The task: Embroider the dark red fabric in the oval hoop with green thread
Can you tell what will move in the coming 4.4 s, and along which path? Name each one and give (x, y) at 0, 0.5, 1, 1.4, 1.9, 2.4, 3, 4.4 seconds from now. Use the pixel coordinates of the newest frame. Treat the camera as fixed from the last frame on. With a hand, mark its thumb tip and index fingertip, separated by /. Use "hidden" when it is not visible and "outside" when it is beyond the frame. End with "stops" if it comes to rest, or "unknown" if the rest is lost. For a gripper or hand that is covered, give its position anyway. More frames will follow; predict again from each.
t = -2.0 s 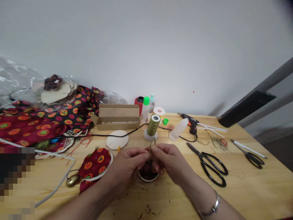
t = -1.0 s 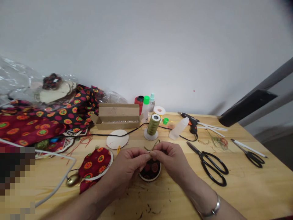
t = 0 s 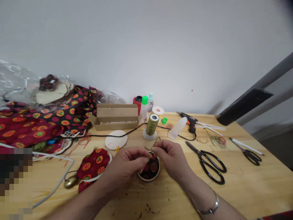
left hand: (150, 159)/(151, 158) (148, 164)/(160, 157) (147, 167)/(157, 158) (146, 167)/(156, 156) (147, 166)/(155, 158) (134, 145)/(140, 141) (150, 156)/(157, 158) (149, 154)/(148, 159)

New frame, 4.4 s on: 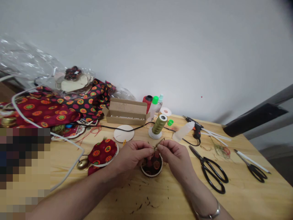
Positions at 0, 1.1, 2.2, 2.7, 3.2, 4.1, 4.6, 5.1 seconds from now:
left hand: (156, 151)/(155, 155) (152, 145)/(148, 150) (153, 145)/(153, 148) (151, 144)/(148, 150) (154, 148)/(149, 157) (154, 149)/(149, 157) (153, 148)/(152, 152) (153, 145)/(147, 156)
right hand: (158, 145)/(158, 152) (145, 177)/(146, 177) (153, 158)/(150, 160) (152, 164)/(151, 167) (157, 144)/(154, 146) (157, 147)/(158, 152) (156, 155)/(152, 155) (157, 159)/(152, 152)

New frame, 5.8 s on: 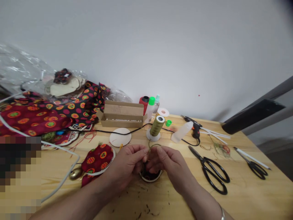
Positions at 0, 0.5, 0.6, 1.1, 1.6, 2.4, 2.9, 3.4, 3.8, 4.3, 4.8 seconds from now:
short piece of green thread: (151, 149) (152, 150) (152, 151) (154, 150) (156, 151) (154, 150) (154, 150) (153, 147) (153, 150) (157, 149) (158, 148)
left hand: (150, 148)/(145, 160) (152, 152)/(148, 164) (152, 152)/(148, 165) (153, 153)/(148, 166) (156, 156)/(151, 168) (153, 153)/(151, 165) (155, 154)/(151, 166) (152, 151)/(148, 159) (153, 154)/(151, 163) (154, 154)/(156, 160) (151, 156)/(154, 158)
right hand: (156, 147)/(149, 156) (153, 150)/(148, 153) (152, 151)/(148, 153) (152, 154)/(152, 154) (155, 153)/(157, 158) (153, 153)/(152, 156) (155, 152)/(157, 158) (154, 151)/(154, 154) (153, 153)/(153, 155) (157, 150)/(158, 156) (160, 148)/(160, 152)

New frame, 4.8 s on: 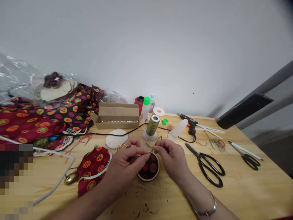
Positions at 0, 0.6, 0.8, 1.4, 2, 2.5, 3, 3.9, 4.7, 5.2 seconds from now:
left hand: (147, 155)/(150, 157) (151, 159)/(153, 167) (154, 160)/(155, 170) (152, 165)/(158, 169) (151, 164)/(157, 169) (150, 165)/(156, 170) (147, 148)/(152, 144) (151, 155)/(152, 160) (152, 156)/(151, 163) (147, 152)/(147, 154)
right hand: (156, 147)/(156, 151) (154, 147)/(155, 151) (154, 147)/(155, 152) (153, 148)/(155, 153) (152, 149)/(155, 154) (153, 147)/(157, 152) (152, 151)/(154, 155) (150, 152)/(153, 156) (150, 153)/(153, 156) (155, 148)/(149, 150)

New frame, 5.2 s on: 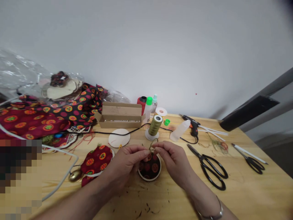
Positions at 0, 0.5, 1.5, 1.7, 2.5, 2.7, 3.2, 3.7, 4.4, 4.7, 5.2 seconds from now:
left hand: (150, 151)/(150, 154) (149, 149)/(150, 152) (152, 153)/(149, 163) (152, 153)/(148, 163) (152, 154)/(149, 165) (151, 153)/(148, 164) (153, 155)/(150, 165) (152, 154)/(151, 163) (152, 153)/(153, 158) (150, 155)/(152, 157) (147, 157)/(151, 157)
right hand: (157, 148)/(152, 150) (150, 164)/(151, 170) (149, 153)/(147, 153) (150, 154)/(151, 156) (153, 149)/(152, 157) (152, 153)/(152, 158) (151, 151)/(155, 156) (152, 151)/(153, 156) (155, 150)/(156, 157) (156, 150)/(156, 156) (153, 150)/(154, 155)

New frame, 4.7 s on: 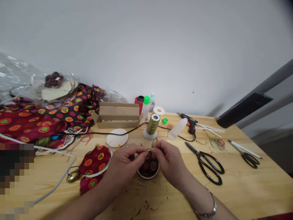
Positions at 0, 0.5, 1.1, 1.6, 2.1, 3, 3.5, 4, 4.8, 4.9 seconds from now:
left hand: (147, 154)/(150, 156) (145, 156)/(149, 156) (147, 161)/(150, 156) (151, 167)/(153, 161) (150, 169)/(154, 169) (148, 149)/(152, 145) (151, 153)/(154, 151) (151, 153)/(152, 152) (151, 155)/(149, 156) (151, 155)/(151, 156)
right hand: (154, 149)/(154, 155) (151, 149)/(152, 153) (149, 149)/(151, 152) (148, 149)/(151, 152) (150, 147)/(153, 151) stops

